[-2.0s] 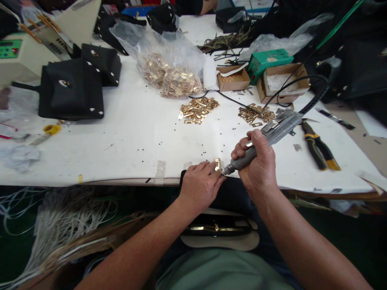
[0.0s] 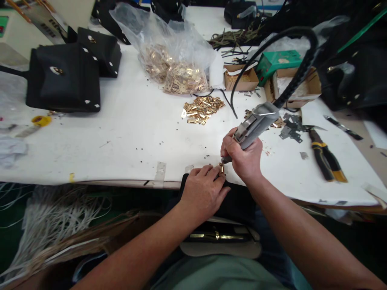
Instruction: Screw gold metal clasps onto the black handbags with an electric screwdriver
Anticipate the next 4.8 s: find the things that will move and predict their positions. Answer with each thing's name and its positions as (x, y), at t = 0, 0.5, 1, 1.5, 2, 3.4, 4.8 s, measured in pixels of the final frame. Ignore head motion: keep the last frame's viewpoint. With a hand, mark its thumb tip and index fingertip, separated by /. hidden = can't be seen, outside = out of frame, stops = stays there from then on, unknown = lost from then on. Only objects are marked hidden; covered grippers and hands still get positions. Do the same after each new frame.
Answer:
grey electric screwdriver: (249, 131) (238, 131) (259, 123) (287, 147) (288, 149) (292, 146) (363, 121)
black handbag with beige lining: (219, 217) (220, 217) (224, 219) (228, 219) (233, 218) (235, 218) (231, 221)
left hand: (228, 189)/(225, 179) (226, 185)/(225, 179) (221, 179)/(220, 164) (222, 176)/(222, 164) (222, 174)/(223, 165) (221, 174)/(223, 158) (227, 184)/(230, 181)
right hand: (223, 137)/(226, 144) (214, 143)/(220, 152) (234, 140)/(232, 140) (301, 135)/(276, 142) (302, 137)/(277, 143) (302, 136)/(276, 143) (351, 109)/(329, 123)

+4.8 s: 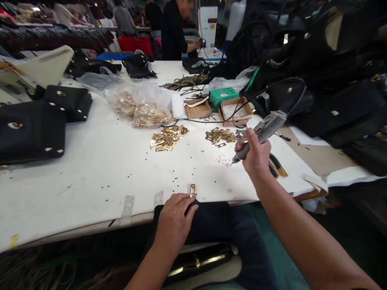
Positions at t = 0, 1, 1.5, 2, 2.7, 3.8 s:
grey electric screwdriver: (260, 135) (239, 135) (240, 140) (219, 159) (223, 159) (198, 167)
black handbag with beige lining: (200, 242) (195, 237) (190, 240) (179, 248) (183, 245) (176, 253)
left hand: (194, 204)/(196, 200) (196, 207)/(199, 204) (196, 204)/(199, 200) (197, 203)/(200, 198) (196, 206)/(194, 190) (195, 204)/(194, 198)
right hand: (249, 129)/(247, 138) (225, 130)/(227, 139) (226, 134)/(226, 143) (207, 153)/(207, 161) (209, 154)/(210, 163) (173, 186)/(181, 188)

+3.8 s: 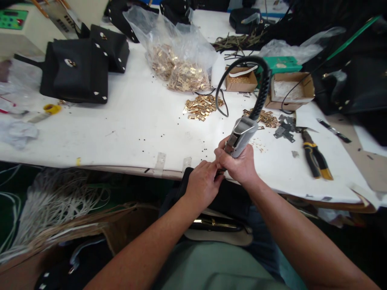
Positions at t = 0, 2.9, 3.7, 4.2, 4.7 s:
grey electric screwdriver: (238, 140) (219, 144) stops
black handbag with beige lining: (218, 208) (362, 54) (332, 52) stops
right hand: (213, 151)/(219, 155) outside (235, 135)/(232, 135) (214, 103)/(216, 92) (214, 108)/(215, 107)

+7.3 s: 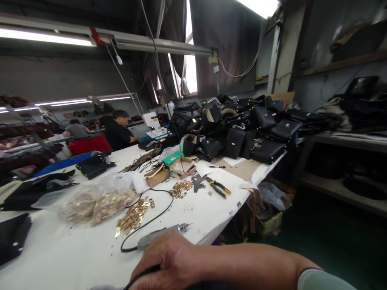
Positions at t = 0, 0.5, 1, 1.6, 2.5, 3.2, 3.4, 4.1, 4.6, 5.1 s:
black handbag with beige lining: (157, 282) hidden outside outside outside outside outside outside outside outside
gold metal clasp: hidden hidden hidden hidden hidden (152, 207) (153, 207) (152, 242) (160, 271) (161, 276)
right hand: outside outside (182, 289)/(181, 284) (165, 265)/(160, 262) (175, 266)/(175, 267) (153, 210)/(154, 205) (154, 211)/(155, 205) (158, 243)/(155, 247) (162, 270)/(162, 268) (163, 274)/(161, 278)

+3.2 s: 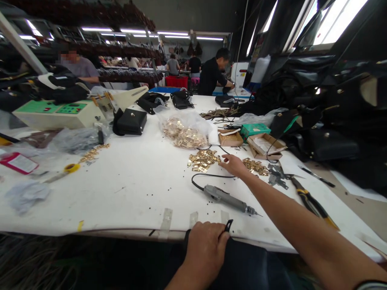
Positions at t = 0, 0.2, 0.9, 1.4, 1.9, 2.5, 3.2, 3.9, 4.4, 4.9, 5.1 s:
black handbag with beige lining: (221, 264) (225, 256) outside outside outside outside outside outside outside stops
gold metal clasp: (220, 160) (219, 160) (238, 205) (246, 244) (242, 246) (240, 241) (240, 233) (240, 235) (238, 234) stops
left hand: (224, 234)/(223, 241) (220, 228)/(220, 237) (227, 241)/(231, 239) (237, 260)/(240, 250) (238, 251)/(241, 244) (237, 246)/(240, 239) (240, 240)/(240, 236) (240, 242)/(239, 238) (237, 239)/(236, 239) (238, 238)/(237, 238) (240, 240)/(240, 235)
right hand: (220, 164)/(221, 159) (219, 164)/(221, 160) (245, 212)/(241, 214) (251, 248)/(246, 241) (251, 253)/(242, 249) (248, 247)/(239, 242) (247, 239)/(238, 237) (248, 240)/(238, 239) (243, 240)/(235, 240) (243, 238)/(236, 238) (244, 235)/(237, 236)

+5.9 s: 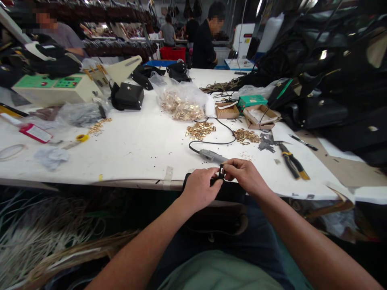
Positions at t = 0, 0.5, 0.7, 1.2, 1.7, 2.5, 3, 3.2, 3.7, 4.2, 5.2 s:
black handbag with beige lining: (215, 205) (220, 218) (220, 214) (219, 211) (220, 209) (218, 209) (218, 208) (218, 208) (219, 205) (224, 197) (223, 196)
gold metal clasp: (221, 172) (219, 179) (218, 176) (217, 173) (218, 173) (217, 174) (217, 173) stops
left hand: (221, 183)/(223, 178) (216, 191)/(217, 188) (213, 188)/(215, 186) (215, 186)/(220, 181) (215, 187)/(220, 180) (216, 190)/(220, 181) (216, 191)/(220, 180) (217, 190)/(219, 180) (216, 188)/(220, 178) (213, 185)/(220, 177) (213, 185)/(220, 177)
right hand: (224, 168)/(221, 171) (221, 177)/(221, 181) (221, 174)/(219, 177) (220, 172)/(218, 175) (220, 175)/(219, 174) (217, 175)/(218, 175) (221, 176)/(218, 175) (221, 176)/(218, 174) (239, 166)/(237, 167) (262, 142)/(264, 141) (255, 137)/(255, 137)

